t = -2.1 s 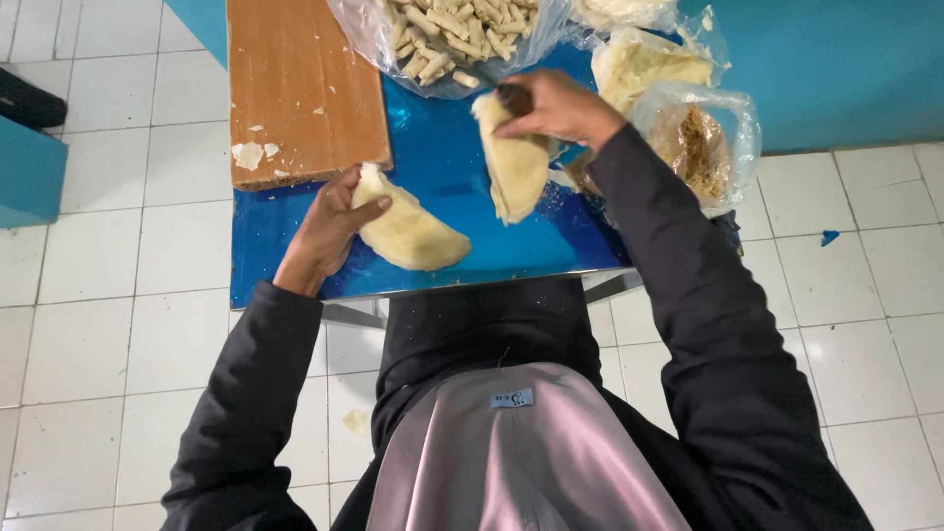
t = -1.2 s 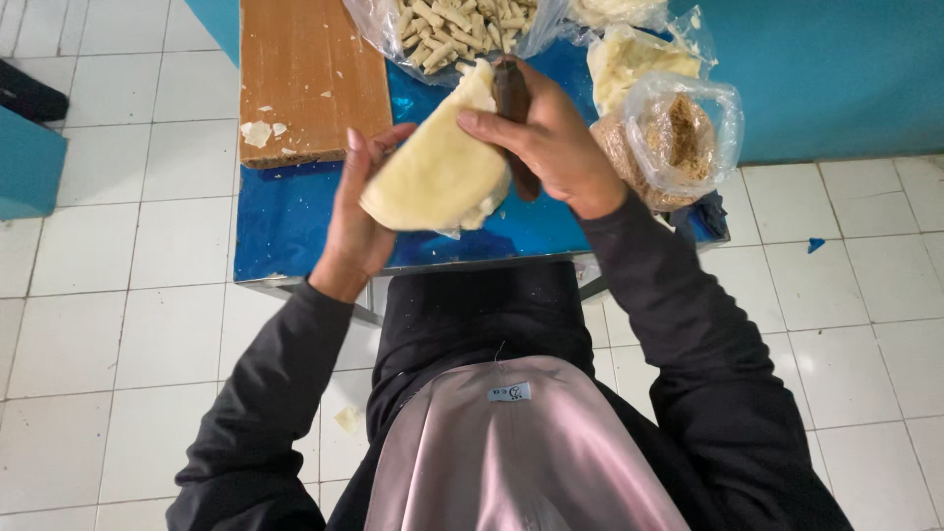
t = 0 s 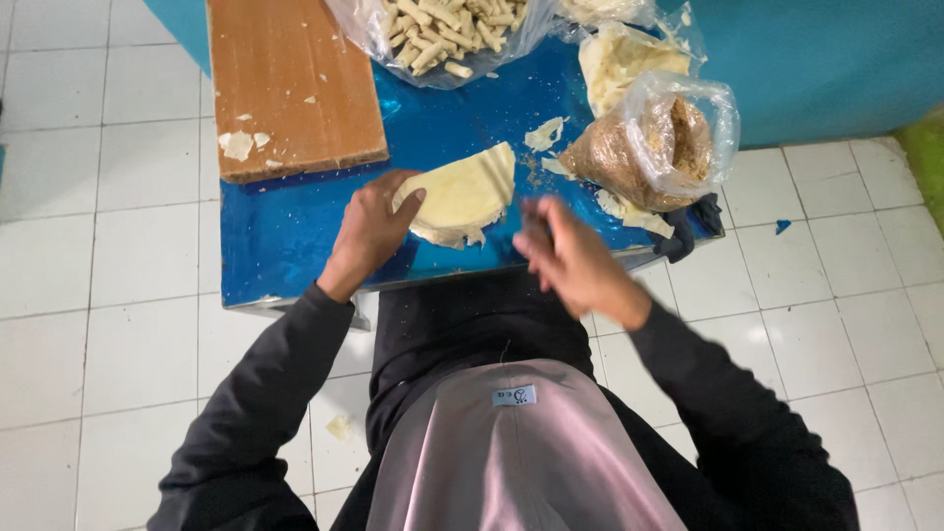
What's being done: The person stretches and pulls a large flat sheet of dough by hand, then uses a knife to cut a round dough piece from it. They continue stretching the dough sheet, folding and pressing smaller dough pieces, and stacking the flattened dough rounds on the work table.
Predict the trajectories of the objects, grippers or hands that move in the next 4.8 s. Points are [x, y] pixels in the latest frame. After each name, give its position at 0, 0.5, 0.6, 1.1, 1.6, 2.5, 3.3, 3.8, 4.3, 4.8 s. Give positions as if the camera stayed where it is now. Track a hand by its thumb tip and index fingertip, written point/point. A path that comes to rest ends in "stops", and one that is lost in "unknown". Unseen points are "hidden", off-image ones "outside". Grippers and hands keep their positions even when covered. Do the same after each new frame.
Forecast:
knife with wooden handle: [531, 214] [484, 227] [483, 226] [478, 215] [478, 226] [496, 237] [483, 226] [515, 265] [564, 178] [575, 129]
half-round stack of dough sheets: [460, 192] [455, 201] [455, 201] [455, 203] [452, 205] [451, 206] [446, 204] [447, 205] [452, 198] [455, 211]
left hand: [422, 191]/[420, 176] [427, 184]/[440, 133] [449, 202]/[478, 152] [448, 226]/[487, 176] [451, 225]/[487, 175] [443, 228]/[480, 174] [438, 227]/[478, 173] [441, 222]/[476, 170] [437, 208]/[409, 174] [444, 224]/[429, 178]
right hand: [519, 236]/[529, 215] [500, 269]/[511, 254] [500, 269]/[512, 258] [481, 243]/[499, 245] [491, 258]/[512, 261] [488, 264]/[504, 261] [466, 251]/[485, 249] [508, 301]/[529, 295] [548, 213]/[566, 189] [478, 213]/[446, 172]

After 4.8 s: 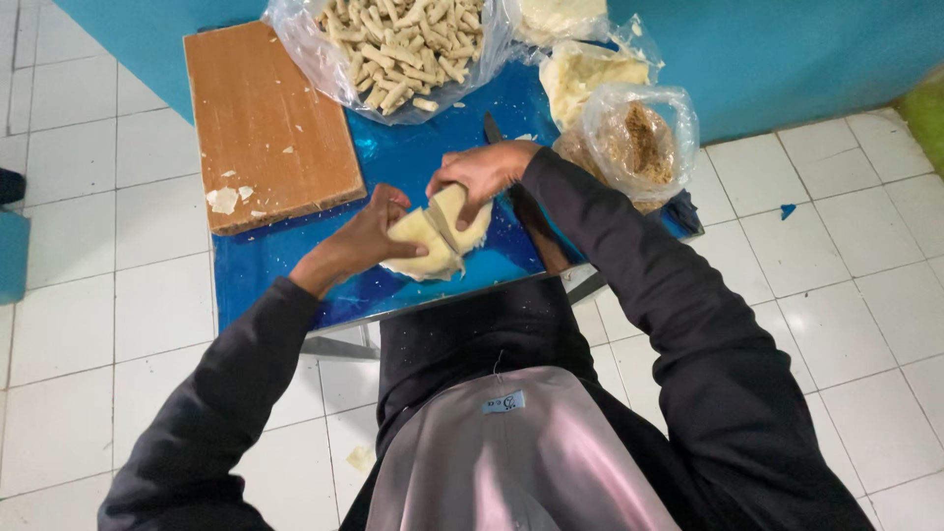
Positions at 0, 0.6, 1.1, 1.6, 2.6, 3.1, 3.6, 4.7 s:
half-round stack of dough sheets: [440, 233] [438, 235] [425, 199] [458, 142] [462, 176] [457, 158] [454, 140] outside
round stack of dough sheets: [558, 15] [558, 15] [558, 15] outside outside outside outside [464, 208]
clear plastic bag of dough sheets: [558, 21] [558, 21] [558, 21] outside outside outside outside outside
left hand: [428, 248]/[410, 205] [410, 265]/[417, 241] [377, 161]/[438, 172] [434, 110]/[458, 118] [461, 146]/[460, 134] [445, 123]/[465, 123] [433, 95]/[463, 108] outside
right hand: [464, 232]/[429, 195] [485, 232]/[458, 201] [416, 194]/[430, 166] [544, 10]/outside [529, 32]/outside outside outside outside

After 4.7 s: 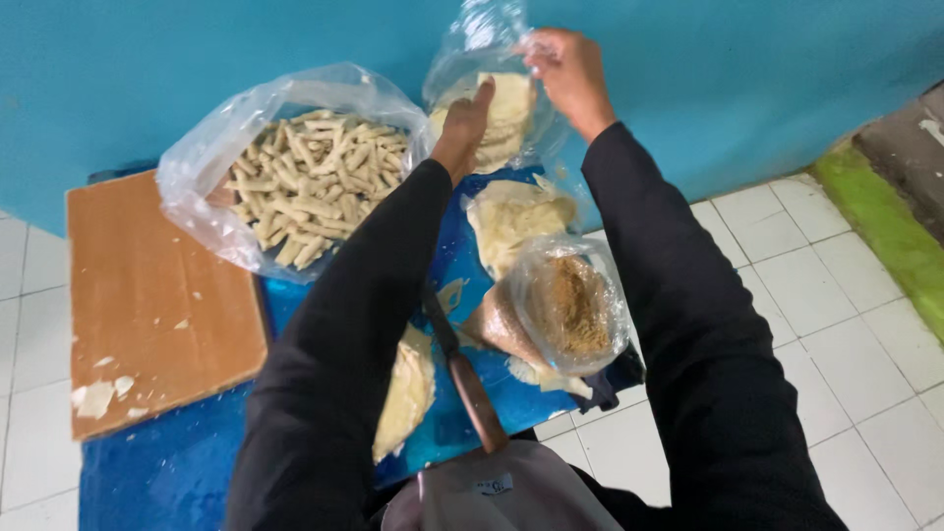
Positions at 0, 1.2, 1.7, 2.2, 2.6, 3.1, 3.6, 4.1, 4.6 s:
knife with wooden handle: [456, 361] [456, 361] [456, 361] [456, 361] [457, 388] [144, 478] [184, 509] stops
round stack of dough sheets: [401, 391] [401, 391] [355, 387] [362, 394] [368, 403] [305, 364] [314, 389] [334, 386] [322, 396]
clear plastic bag of dough sheets: [490, 96] [474, 146] [462, 221] stops
left hand: [494, 66]/[495, 95] [295, 366]/[270, 354] [289, 370]/[308, 359] [333, 374]/[323, 369] [344, 386]/[345, 352] [278, 332]/[282, 289] [310, 364]/[296, 321] [315, 381]/[321, 340] [310, 378]/[310, 340]
right hand: [523, 48]/[517, 39] [457, 158]/[445, 145] [359, 435]/[341, 398] [339, 414]/[350, 387] [489, 399]/[474, 352] [289, 492]/[262, 472] [371, 433]/[378, 411] [349, 397]/[360, 370] [442, 307]/[428, 309]

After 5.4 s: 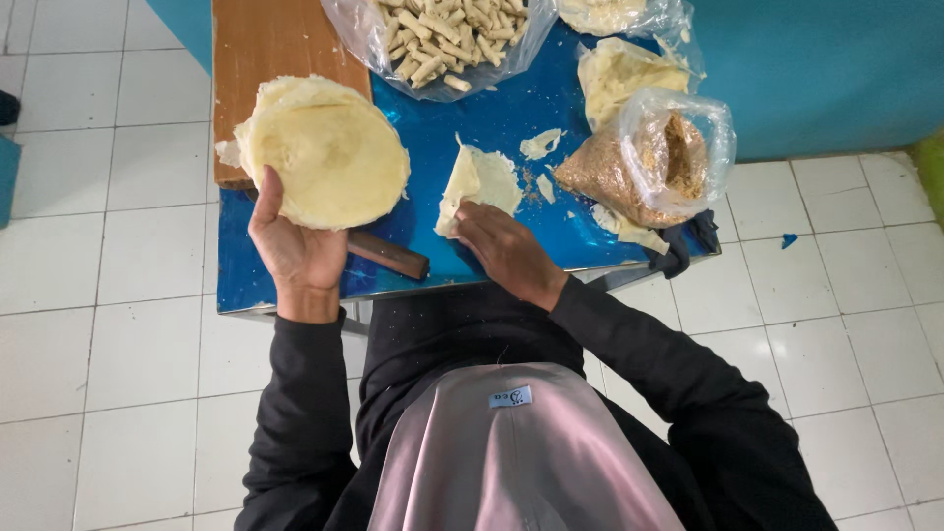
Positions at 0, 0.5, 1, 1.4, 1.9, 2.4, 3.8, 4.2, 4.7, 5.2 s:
round stack of dough sheets: [325, 153] [335, 154] [379, 132] [392, 136] [393, 146] [396, 160] [408, 173] [399, 169] [363, 168] [305, 163]
thin round dough sheet: [479, 186] [460, 197] [460, 228] [460, 228] [460, 228] [460, 228] [460, 228] [460, 228] [460, 228] hidden
thin round dough sheet: hidden hidden hidden hidden [429, 158] [440, 169] [465, 184] [467, 179] [516, 164] [465, 179]
left hand: [265, 173]/[289, 136] [246, 178]/[289, 129] [313, 170]/[366, 121] [349, 160]/[384, 123] [377, 164]/[384, 132] [364, 156]/[391, 136] [365, 154]/[388, 140] [354, 158]/[374, 139] [294, 163]/[327, 135] [231, 177]/[257, 137]
right hand: [459, 245]/[453, 234] [429, 190]/[426, 179] [384, 191]/[392, 168] [406, 182]/[412, 173] [434, 115]/[429, 117] [437, 124]/[437, 130] [444, 139]/[438, 144] [456, 141]/[455, 143] [552, 123]/[528, 115] [467, 227]/[448, 204]

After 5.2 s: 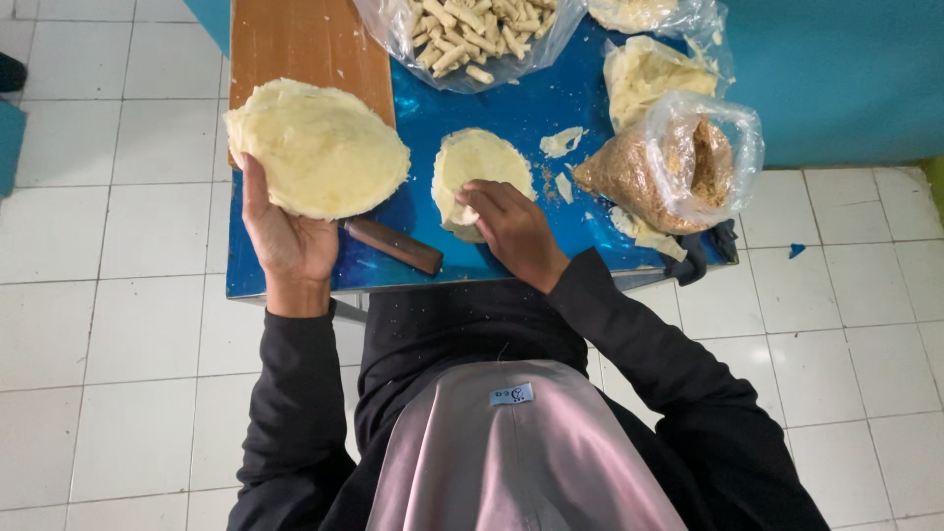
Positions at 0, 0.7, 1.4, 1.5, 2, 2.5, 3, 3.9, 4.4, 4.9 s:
round stack of dough sheets: [319, 149] [372, 118] [406, 123] [407, 123] [415, 127] [417, 142] [404, 154] [314, 143] [360, 139] [376, 126]
thin round dough sheet: [479, 174] [478, 224] [478, 224] [478, 224] [478, 224] hidden hidden hidden hidden hidden
thin round dough sheet: hidden hidden [433, 161] [434, 161] [437, 164] [459, 166] [470, 172] [482, 174] [476, 225] [476, 225]
left hand: [243, 159]/[270, 119] [321, 149]/[359, 104] [408, 155]/[387, 117] [406, 155]/[388, 118] [407, 159]/[408, 126] [391, 153]/[401, 124] [364, 143]/[388, 123] [239, 149]/[256, 108] [289, 154]/[320, 117] [341, 153]/[364, 116]
right hand: [478, 222]/[460, 198] [401, 170]/[406, 129] [432, 146]/[426, 144] [435, 143]/[430, 143] [443, 147]/[439, 151] [465, 135]/[454, 123] [506, 149]/[498, 142] [484, 224]/[461, 204] [463, 183]/[447, 158] [391, 148]/[393, 140]

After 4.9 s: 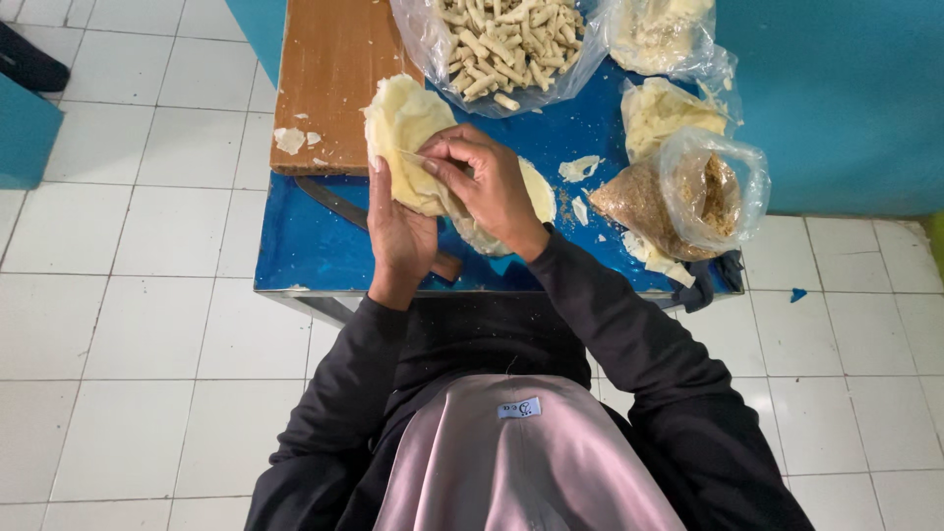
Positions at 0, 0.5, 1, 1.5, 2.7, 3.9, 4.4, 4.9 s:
round stack of dough sheets: [409, 142] [417, 150] [438, 158] [397, 158] [411, 89] [341, 142] [359, 139] [361, 143]
thin round dough sheet: [435, 177] [456, 169] [475, 198] [496, 180] [494, 202] stops
left hand: [374, 164]/[398, 132] [409, 176]/[405, 143] [433, 163]/[423, 138] [353, 153]/[369, 127] [350, 84]/[364, 52] [290, 149]/[301, 114] [310, 147]/[316, 115] [313, 150]/[318, 118]
right hand: [422, 163]/[424, 155] [495, 140]/[486, 142] [474, 154]/[466, 155] [547, 180]/[525, 173] [516, 142]/[506, 138] [504, 161]/[511, 160] [519, 155]/[524, 152] [520, 184]/[529, 152]

